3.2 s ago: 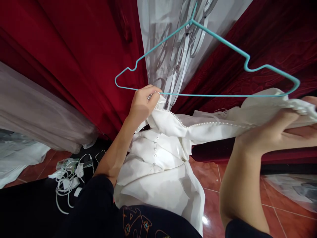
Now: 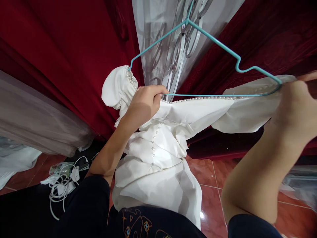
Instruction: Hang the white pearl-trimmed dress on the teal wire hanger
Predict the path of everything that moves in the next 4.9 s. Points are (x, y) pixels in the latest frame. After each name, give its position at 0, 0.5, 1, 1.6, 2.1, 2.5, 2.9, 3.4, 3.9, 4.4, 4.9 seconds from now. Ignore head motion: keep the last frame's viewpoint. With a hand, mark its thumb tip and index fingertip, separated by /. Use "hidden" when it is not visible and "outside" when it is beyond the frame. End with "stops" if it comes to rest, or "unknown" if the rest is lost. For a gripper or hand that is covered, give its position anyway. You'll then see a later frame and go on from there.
teal wire hanger: (189, 61) (190, 61) (187, 60) (186, 59) (184, 60) (178, 61) (175, 61) (181, 59) (180, 60) (188, 60) (188, 61)
white pearl-trimmed dress: (161, 144) (161, 145) (160, 144) (161, 145) (161, 145) (162, 148) (163, 151) (162, 147) (161, 146) (160, 149) (161, 154)
left hand: (157, 95)/(169, 96) (158, 97)/(169, 98) (157, 99)/(171, 97) (159, 97)/(171, 89) (114, 69)/(121, 62) (104, 96)/(107, 96) (143, 101)/(152, 99) (154, 97)/(167, 95) (148, 96)/(161, 95) (153, 96)/(166, 94) (126, 99)/(127, 99)

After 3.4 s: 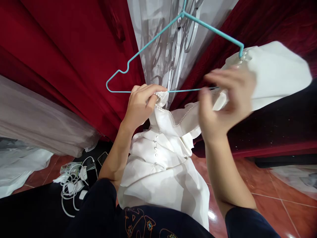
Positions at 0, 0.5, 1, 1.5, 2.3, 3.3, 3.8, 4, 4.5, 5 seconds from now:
teal wire hanger: (178, 56) (177, 57) (185, 56) (185, 57) (189, 58) (194, 56) (188, 56) (188, 57) (177, 54) (178, 53)
white pearl-trimmed dress: (162, 147) (161, 146) (161, 150) (161, 154) (163, 150) (159, 147) (160, 143) (160, 143) (161, 143) (162, 144)
left hand: (153, 97)/(166, 94) (147, 96)/(160, 94) (152, 95)/(165, 93) (125, 100)/(126, 100) (136, 55)/(130, 59) (167, 93)/(179, 94) (163, 94)/(176, 96) (161, 95)/(175, 96) (155, 94)/(167, 95) (162, 94)/(172, 96)
right hand: (207, 91)/(207, 77) (269, 57)/(262, 50) (205, 100)/(206, 87) (185, 96)/(179, 92) (185, 97)/(179, 92) (199, 101)/(191, 90) unknown

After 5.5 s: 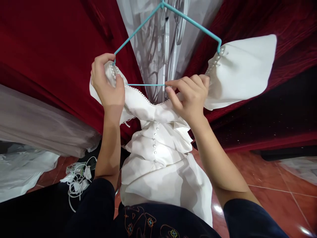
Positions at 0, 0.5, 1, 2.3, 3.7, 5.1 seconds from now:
teal wire hanger: (166, 48) (166, 49) (164, 48) (169, 53) (166, 51) (176, 50)
white pearl-trimmed dress: (161, 140) (159, 141) (157, 145) stops
left hand: (119, 73)/(113, 58) (94, 81)/(93, 76) (110, 100)/(114, 97) (150, 91)/(158, 92) (83, 69)/(85, 81) (97, 50)/(109, 56)
right hand: (167, 88)/(164, 87) (173, 83)/(176, 89) (168, 85)/(171, 90) unknown

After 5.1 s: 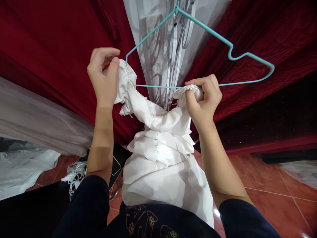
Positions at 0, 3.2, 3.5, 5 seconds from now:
teal wire hanger: (183, 53) (181, 50) (179, 50) (176, 51)
left hand: (109, 51)/(118, 57) (156, 93)/(171, 91) (163, 94)/(173, 92) (154, 94)/(164, 91)
right hand: (189, 89)/(185, 88) (236, 57)/(229, 37) (175, 96)/(170, 88) (170, 99)/(165, 93)

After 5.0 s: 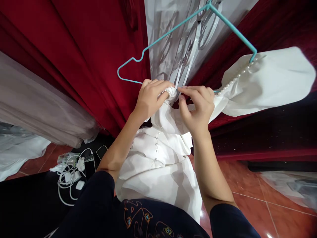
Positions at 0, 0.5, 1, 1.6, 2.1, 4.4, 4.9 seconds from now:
teal wire hanger: (196, 50) (191, 51) (202, 51) (199, 55) (200, 55) (202, 56) (199, 57)
white pearl-trimmed dress: (162, 142) (163, 142) (164, 145) (163, 149) (163, 153) (169, 144) (164, 143)
left hand: (163, 91)/(173, 90) (159, 93)/(170, 92) (164, 93)/(174, 92) (161, 95)/(172, 94) (112, 92)/(108, 85) (168, 93)/(183, 93) (166, 93)/(182, 94)
right hand: (180, 99)/(176, 92) (235, 77)/(241, 58) (268, 98)/(283, 107) (201, 95)/(195, 96) (207, 93)/(202, 98) (308, 67)/outside (297, 72)/(292, 69)

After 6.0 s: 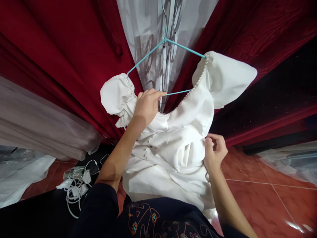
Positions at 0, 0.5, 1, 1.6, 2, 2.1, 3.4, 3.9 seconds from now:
teal wire hanger: (166, 68) (164, 66) (165, 67) (166, 67) (171, 68) (172, 68) (162, 70) (157, 69)
white pearl-trimmed dress: (168, 142) (170, 141) (163, 143) (161, 145) (158, 138) (158, 139) (159, 140) (164, 141)
left hand: (154, 100)/(167, 97) (152, 96)/(165, 93) (151, 97)/(164, 97) (155, 100)/(166, 99) (160, 101)/(170, 98) (161, 100)/(171, 98) (131, 96)/(137, 92) (125, 90)/(132, 97)
right hand: (203, 140)/(203, 138) (209, 142)/(214, 153) unknown

